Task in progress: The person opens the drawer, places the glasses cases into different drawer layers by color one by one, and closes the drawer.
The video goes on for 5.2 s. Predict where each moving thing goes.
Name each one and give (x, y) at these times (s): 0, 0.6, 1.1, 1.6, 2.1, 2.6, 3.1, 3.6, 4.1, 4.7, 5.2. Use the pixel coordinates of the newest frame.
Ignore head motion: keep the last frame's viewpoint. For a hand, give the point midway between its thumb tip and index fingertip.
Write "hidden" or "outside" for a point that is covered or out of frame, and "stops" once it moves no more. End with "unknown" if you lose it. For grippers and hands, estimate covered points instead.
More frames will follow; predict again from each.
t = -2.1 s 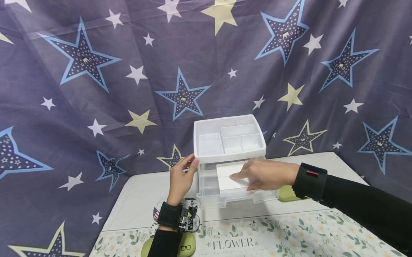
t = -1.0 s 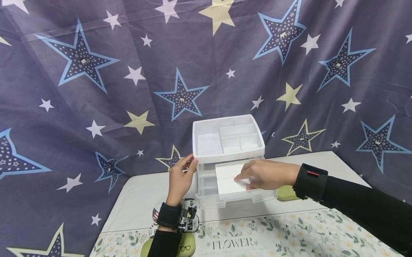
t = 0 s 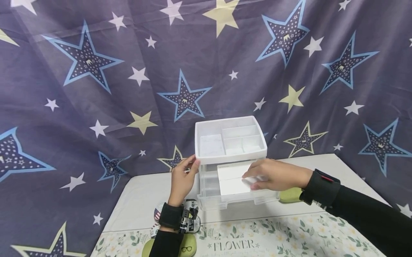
right hand: (238, 183) (237, 182) (232, 189) (227, 198) (229, 197) (231, 196) (232, 196) (231, 195) (231, 191) (229, 188) (226, 186)

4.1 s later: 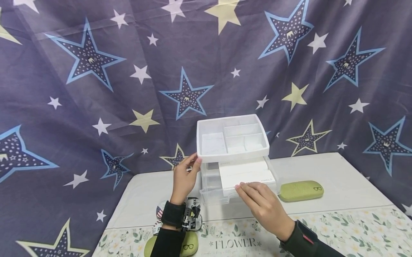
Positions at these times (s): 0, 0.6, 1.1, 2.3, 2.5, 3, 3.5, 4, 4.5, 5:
clear plastic drawer: (239, 183) (238, 180) (236, 179) (236, 174) (236, 173) (236, 172) (236, 169) (235, 168) stops
right hand: (233, 189) (231, 187) (228, 184) (229, 176) (228, 175) (228, 173) (227, 170) (227, 169) (227, 167) (225, 165)

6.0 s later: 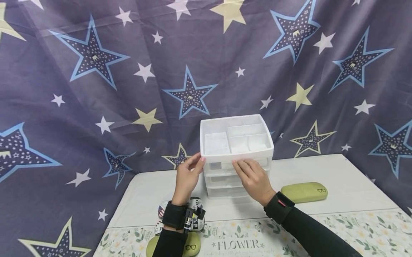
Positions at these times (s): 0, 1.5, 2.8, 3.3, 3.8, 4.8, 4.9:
right hand: (228, 163) (227, 176) stops

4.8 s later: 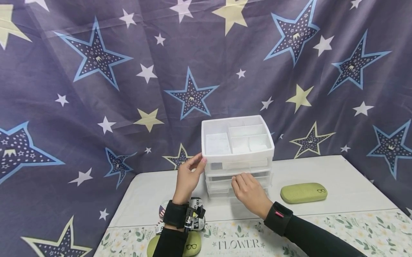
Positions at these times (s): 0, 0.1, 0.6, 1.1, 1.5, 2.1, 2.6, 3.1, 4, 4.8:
clear plastic drawer: (239, 183) (240, 183) (240, 185) (240, 188) (240, 189) (242, 191) (242, 192) (242, 194) (243, 196) (244, 197)
right hand: (228, 178) (228, 178) (229, 180) (230, 183) (230, 185) (231, 188) (231, 190) (232, 193) (232, 198) (233, 202)

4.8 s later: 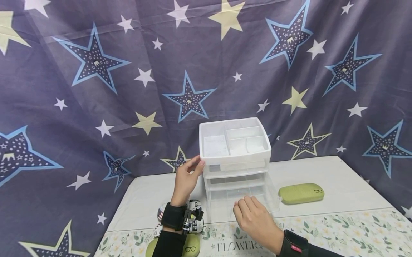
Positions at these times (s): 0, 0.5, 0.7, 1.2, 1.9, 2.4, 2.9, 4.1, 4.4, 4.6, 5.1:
right hand: (230, 203) (231, 206) (232, 206) (231, 207) (231, 209) (230, 212) (237, 207) (277, 191) (279, 193) (282, 195) (289, 194)

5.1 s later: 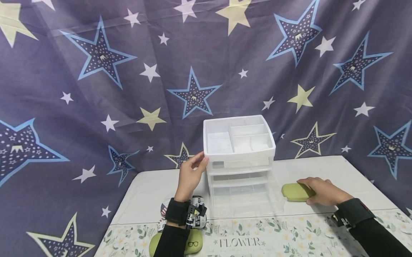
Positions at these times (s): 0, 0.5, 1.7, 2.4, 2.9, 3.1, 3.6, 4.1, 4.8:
green oval glasses case: (305, 192) (308, 192) (302, 166) (280, 167) (262, 173) (257, 176) (250, 179) (251, 183) (252, 190)
right hand: (292, 192) (296, 192) (292, 166) (267, 166) (250, 173) (245, 176) (238, 180) (239, 184) (240, 189)

